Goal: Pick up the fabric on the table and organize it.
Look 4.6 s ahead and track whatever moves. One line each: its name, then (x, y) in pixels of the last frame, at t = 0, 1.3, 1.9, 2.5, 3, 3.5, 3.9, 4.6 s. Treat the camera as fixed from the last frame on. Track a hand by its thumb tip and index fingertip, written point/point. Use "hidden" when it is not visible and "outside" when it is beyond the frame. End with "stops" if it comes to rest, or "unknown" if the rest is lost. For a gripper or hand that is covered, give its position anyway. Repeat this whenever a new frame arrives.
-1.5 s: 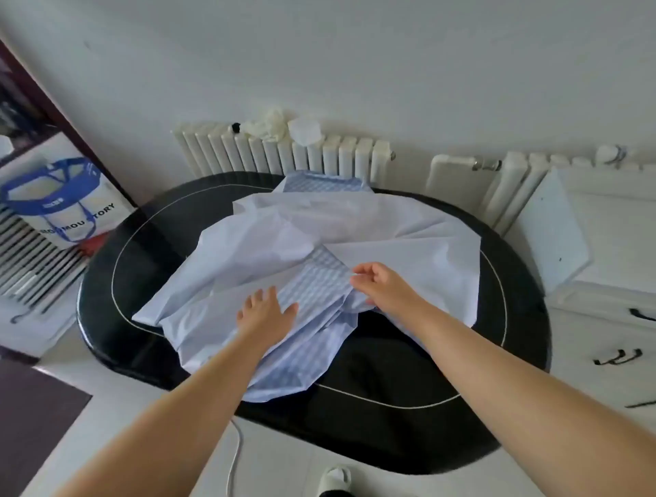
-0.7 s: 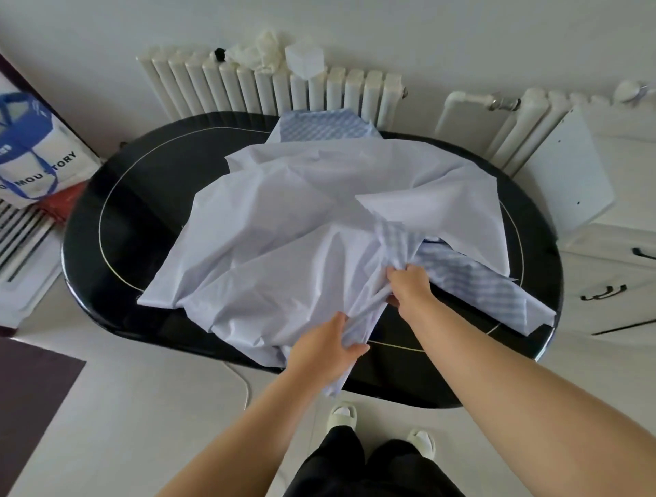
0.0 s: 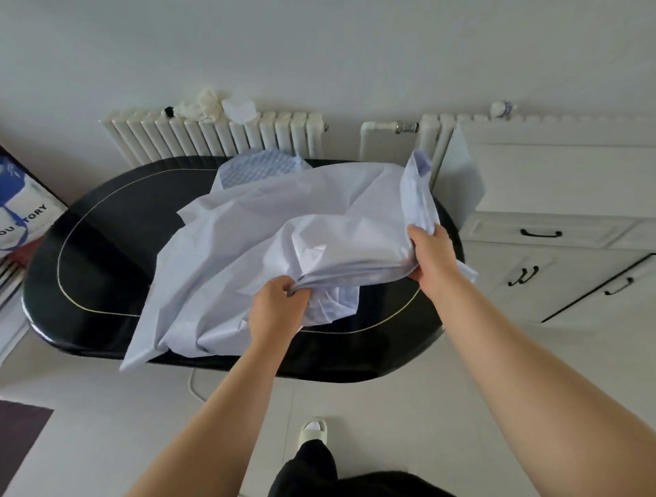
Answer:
light blue checked fabric: (292, 251) (497, 326) (520, 326) outside outside outside outside outside
left hand: (300, 289)/(293, 301) outside (611, 168)/(584, 175) outside outside outside outside (618, 207)/(603, 211)
right hand: (411, 230)/(418, 221) (603, 331)/(609, 310) outside outside outside outside outside outside

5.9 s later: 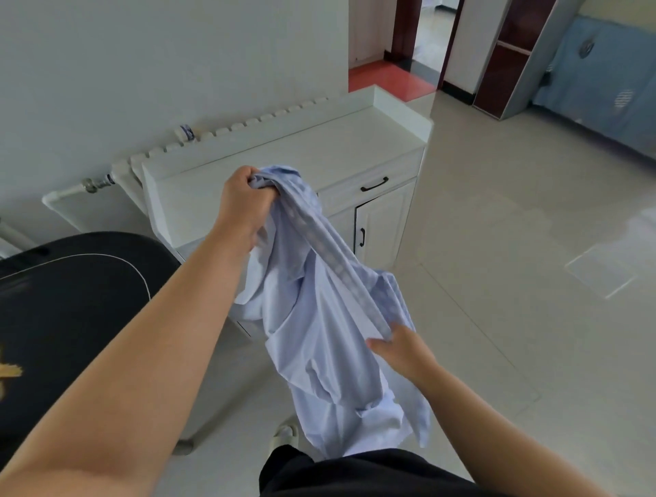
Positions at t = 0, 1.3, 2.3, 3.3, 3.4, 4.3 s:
light blue checked fabric: (328, 318) (301, 313) (276, 336) (265, 330) (271, 331) (182, 377)
left hand: (271, 187)/(269, 184) (248, 287)/(248, 272) (293, 229)/(282, 241) (234, 262)/(237, 263) (230, 254)/(241, 250) (149, 251)/(175, 258)
right hand: (371, 339)/(380, 343) (334, 221)/(345, 227) (269, 250)/(286, 245) (253, 211)/(238, 200) (252, 234)/(241, 208) (166, 290)/(175, 296)

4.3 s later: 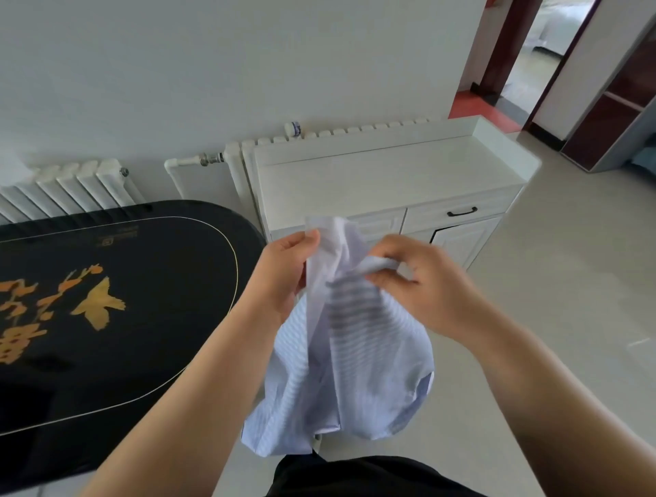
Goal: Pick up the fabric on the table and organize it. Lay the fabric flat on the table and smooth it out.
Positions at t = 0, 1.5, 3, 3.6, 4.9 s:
light blue checked fabric: (343, 348) (399, 330) (426, 298) (437, 278) (388, 305)
left hand: (320, 229)/(337, 240) (350, 181)/(371, 188) (256, 155)/(272, 176) (260, 121)/(279, 138) (218, 163)/(234, 166)
right hand: (361, 267)/(366, 274) (412, 308)/(434, 311) (494, 220)/(502, 233) (533, 177)/(524, 169) (438, 223)/(447, 235)

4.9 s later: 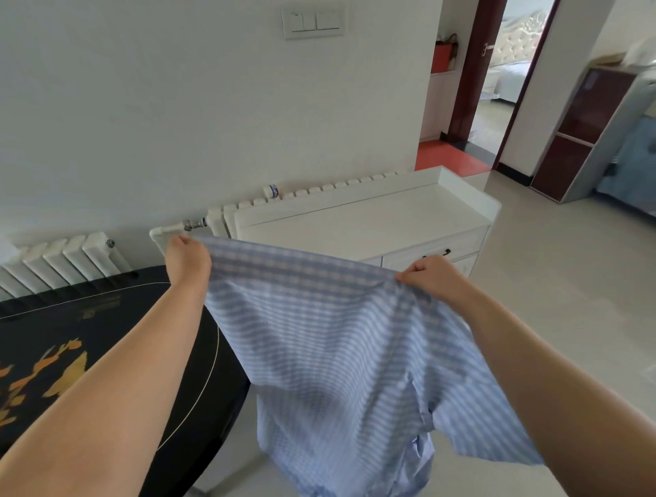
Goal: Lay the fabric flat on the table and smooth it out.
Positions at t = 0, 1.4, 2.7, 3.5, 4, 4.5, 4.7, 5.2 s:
light blue checked fabric: (354, 364) (321, 393) (287, 328) (317, 332) (300, 371) (320, 369) (322, 365) (327, 359)
left hand: (185, 240)/(201, 241) (265, 248)/(261, 263) (198, 214)/(201, 225) (177, 244)/(165, 251) unknown
right hand: (394, 277)/(405, 289) (370, 365)/(384, 336) (383, 354)/(378, 347) (393, 243)/(433, 244) (393, 394)/(404, 395) (453, 314)/(470, 306) (456, 306)/(468, 294) (455, 293)/(442, 277)

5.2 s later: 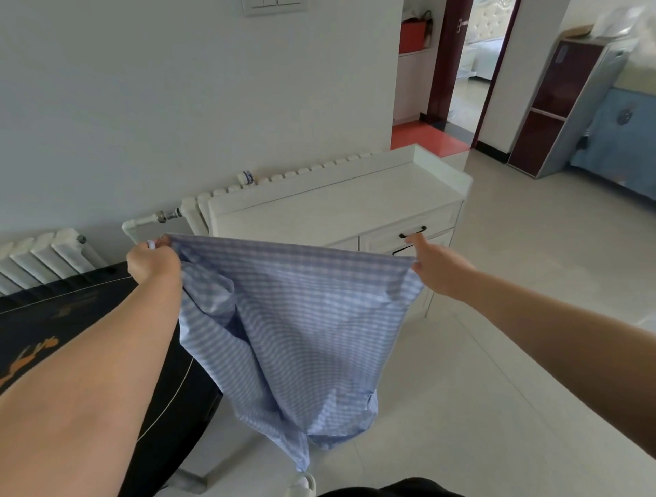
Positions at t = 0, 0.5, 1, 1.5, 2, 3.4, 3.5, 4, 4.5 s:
light blue checked fabric: (297, 333) (307, 305) (302, 286) (302, 287) (308, 294) (326, 348) (324, 350) (332, 354) (346, 345)
left hand: (161, 244)/(162, 250) (145, 242)/(144, 254) (137, 234)/(147, 243) (160, 215)/(159, 227) (231, 171)/(229, 187) (303, 246)/(312, 251) (308, 244)/(317, 249) (312, 257)/(330, 261) (327, 248)/(332, 245)
right hand: (419, 262)/(407, 248) (402, 190)/(423, 204) (396, 154)/(411, 171) (413, 166)/(424, 182) (398, 226)/(391, 224) (322, 254)/(330, 263) (317, 255)/(325, 261) (319, 256)/(333, 256) (328, 250)/(333, 250)

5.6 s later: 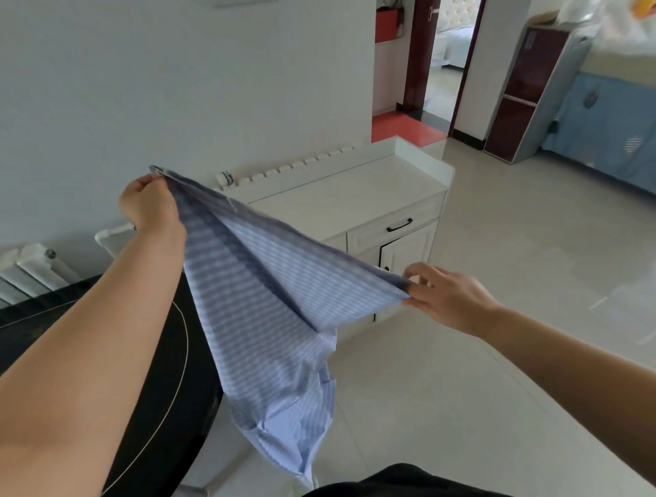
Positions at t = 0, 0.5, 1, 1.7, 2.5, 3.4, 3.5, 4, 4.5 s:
light blue checked fabric: (277, 313) (260, 355) (284, 351) (298, 335) (313, 330) (304, 303) (303, 283) (312, 306) (297, 326)
left hand: (161, 183)/(163, 174) (166, 207)/(176, 191) (149, 219)/(146, 215) (187, 217)/(186, 213) (181, 225)/(187, 222) (167, 232)/(175, 228) (152, 205)/(163, 208) (178, 214)/(188, 211) (212, 200)/(213, 198)
right hand: (405, 291)/(411, 292) (349, 390)/(370, 368) (366, 308)/(387, 306) (401, 324)/(411, 312) (422, 243)/(449, 244) (413, 211)/(423, 218) (426, 185)/(433, 194) (424, 217)/(430, 227) (374, 305)/(369, 315)

